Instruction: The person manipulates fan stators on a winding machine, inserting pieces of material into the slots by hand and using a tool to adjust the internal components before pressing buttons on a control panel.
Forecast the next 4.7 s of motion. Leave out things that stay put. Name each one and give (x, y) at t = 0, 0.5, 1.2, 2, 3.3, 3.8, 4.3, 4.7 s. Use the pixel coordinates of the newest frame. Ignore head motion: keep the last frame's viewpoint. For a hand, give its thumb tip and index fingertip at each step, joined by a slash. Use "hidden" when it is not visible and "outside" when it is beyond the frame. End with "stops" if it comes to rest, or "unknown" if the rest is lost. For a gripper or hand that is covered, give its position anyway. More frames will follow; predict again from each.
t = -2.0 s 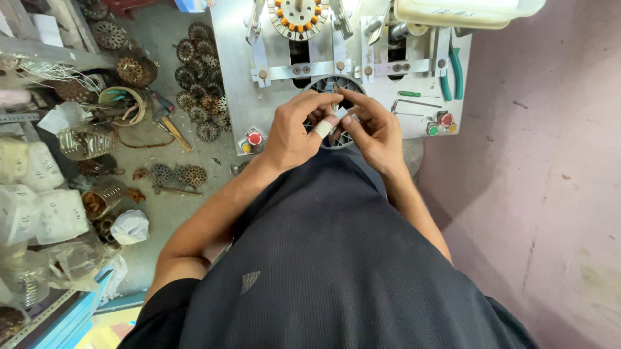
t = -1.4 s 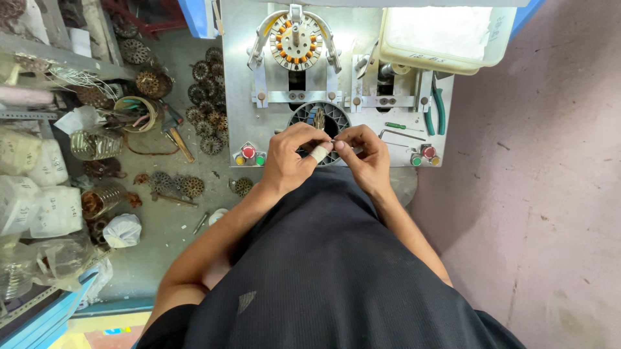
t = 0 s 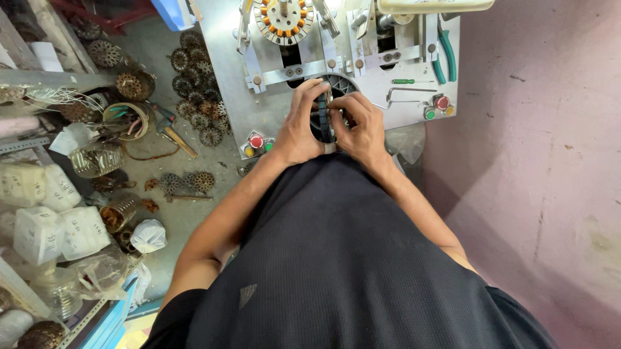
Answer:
small white insulation piece: hidden hidden hidden hidden (340, 111) (336, 98) (330, 99) hidden
left hand: (332, 140)/(327, 84) (313, 112)/(313, 104) (320, 111)/(319, 103) (329, 127)/(339, 118) (332, 118)/(333, 112) (335, 129)/(323, 75) (329, 139)/(329, 81) (313, 112)/(312, 97)
right hand: (335, 111)/(333, 103) (336, 112)/(338, 105) (350, 90)/(343, 77) (365, 93)/(336, 65) (344, 114)/(346, 111) (341, 103)/(343, 94) (336, 110)/(333, 104) (338, 113)/(340, 100)

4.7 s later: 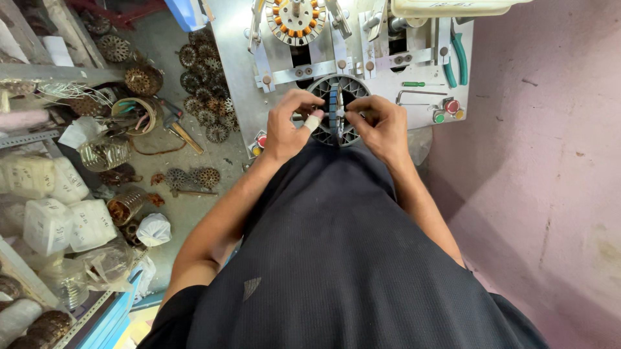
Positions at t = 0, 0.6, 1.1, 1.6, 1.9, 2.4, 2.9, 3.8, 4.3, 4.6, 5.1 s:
small white insulation piece: hidden hidden hidden (338, 115) (346, 112) (339, 114) (341, 103) hidden hidden hidden hidden
left hand: (322, 115)/(322, 99) (325, 116)/(324, 106) (358, 134)/(360, 126) (333, 114)/(332, 102) (339, 117)/(338, 111) (331, 123)/(329, 122) (343, 142)/(342, 84) (323, 115)/(322, 110) (351, 128)/(354, 117) (350, 114)/(349, 108) (338, 116)/(338, 112)
right hand: (348, 116)/(350, 103) (343, 111)/(345, 105) (398, 77)/(356, 73) (348, 122)/(349, 118) (352, 112)/(356, 107) (342, 120)/(345, 112) (345, 106)/(347, 98) (341, 114)/(343, 107) (397, 82)/(361, 67) (370, 96)/(362, 82) (350, 115)/(351, 110)

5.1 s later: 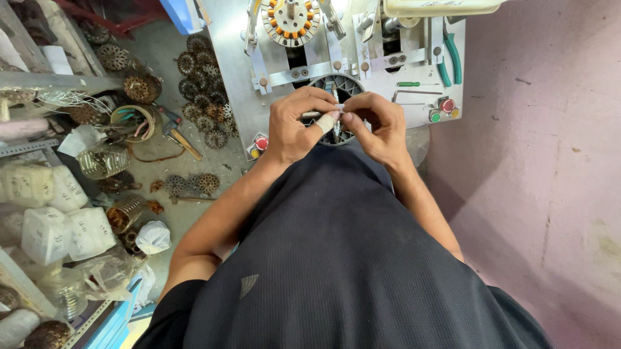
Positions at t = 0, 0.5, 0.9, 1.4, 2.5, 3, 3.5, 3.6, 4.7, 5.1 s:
copper-wound stator: (290, 18) (290, 18) (290, 18) (290, 18) (290, 18) (290, 18) (290, 18) (290, 18) (295, 36) (296, 31)
left hand: (334, 114)/(334, 110) (327, 124)/(329, 120) (344, 144)/(337, 72) (339, 147)/(339, 89) (319, 117)/(320, 110) (319, 116)/(317, 109) (297, 85)/(290, 81) (296, 78)/(284, 70) (320, 58)/(285, 18) (319, 48)/(283, 11)
right hand: (346, 113)/(347, 108) (337, 121)/(342, 114) (343, 101)/(346, 92) (338, 112)/(338, 105) (339, 115)/(338, 109) unknown

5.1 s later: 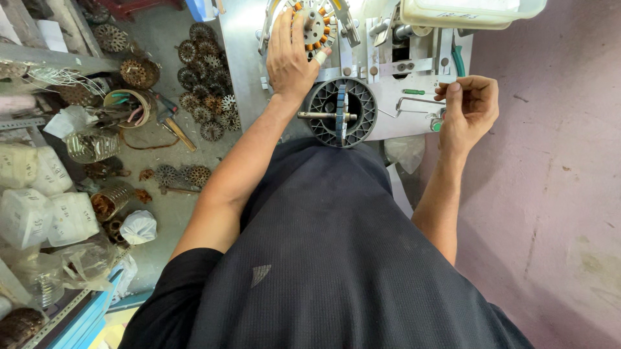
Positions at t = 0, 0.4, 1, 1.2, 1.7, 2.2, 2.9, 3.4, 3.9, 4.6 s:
blue-edged stator with shaft: (342, 114) (342, 114) (342, 114) (342, 114) (342, 114) (342, 114) (341, 117) (341, 117) (341, 115) (357, 118)
copper-wound stator: (310, 29) (310, 24) (304, 15) stops
small white insulation piece: hidden hidden hidden (388, 107) (352, 119) (353, 119) (348, 108) (346, 112) hidden hidden
left hand: (331, 48)/(299, 7) (332, 42)/(300, 0) (329, 29)/outside (337, 69)/(337, 56) (329, 116)/(346, 111) (347, 129)/(346, 122) (348, 153)/(345, 81) (341, 145)/(345, 85) (344, 152)/(341, 84) (351, 139)/(360, 86)
right hand: (455, 80)/(459, 84) (455, 81)/(460, 86) (435, 88)/(438, 89) (399, 106)/(399, 106) (360, 123)/(363, 118) (357, 126)/(361, 120) (352, 110)/(355, 101) (348, 117)/(352, 104) (351, 112)/(353, 106) (369, 132)/(367, 108)

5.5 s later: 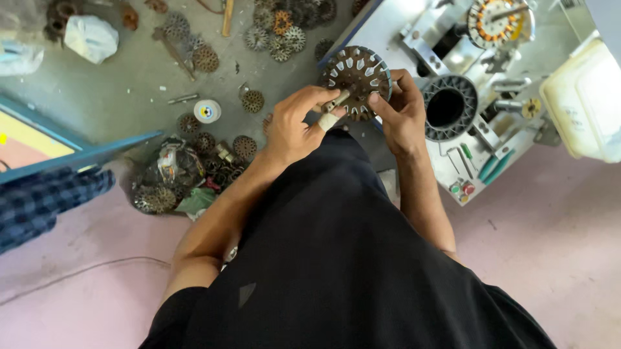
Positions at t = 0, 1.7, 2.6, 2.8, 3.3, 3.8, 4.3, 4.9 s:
yellow-edged stator with shaft: (252, 101) (252, 101) (247, 120) (244, 120) (235, 93) (361, 102) (446, 114) (438, 109)
left hand: (342, 110)/(338, 93) (279, 94)/(279, 95) (229, 114)/(232, 123) (208, 114)/(209, 114) (239, 131)/(196, 64) (365, 159)/(381, 64) (444, 158)/(475, 91) (427, 147)/(469, 84)

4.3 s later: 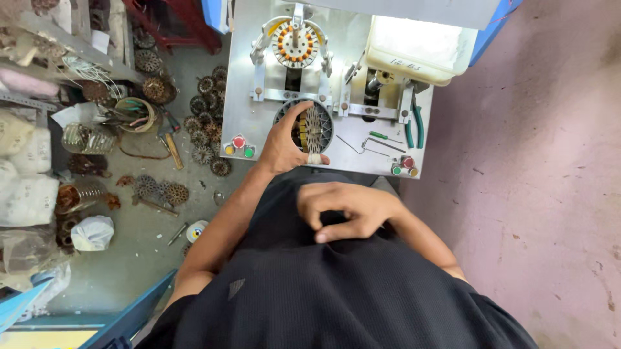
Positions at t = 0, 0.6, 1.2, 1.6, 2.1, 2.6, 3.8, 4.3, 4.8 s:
small white insulation piece: hidden hidden hidden hidden (432, 45) (439, 36) (316, 126) (314, 131) (308, 128)
left hand: (328, 163)/(309, 103) (319, 162)/(310, 99) (292, 46)/(296, 49) (294, 49)/(298, 55) (292, 50)/(294, 56) (269, 80)/(267, 76) (312, 125)/(310, 118) (307, 134)/(308, 128) (300, 131)/(300, 127)
right hand: (318, 244)/(324, 232) (409, 80)/(417, 68) (403, 39)/(422, 25) (426, 48)/(428, 32) (417, 48)/(421, 28) (424, 32)/(431, 21) (331, 129)/(337, 130) (317, 134)/(319, 129) (310, 135)/(313, 131)

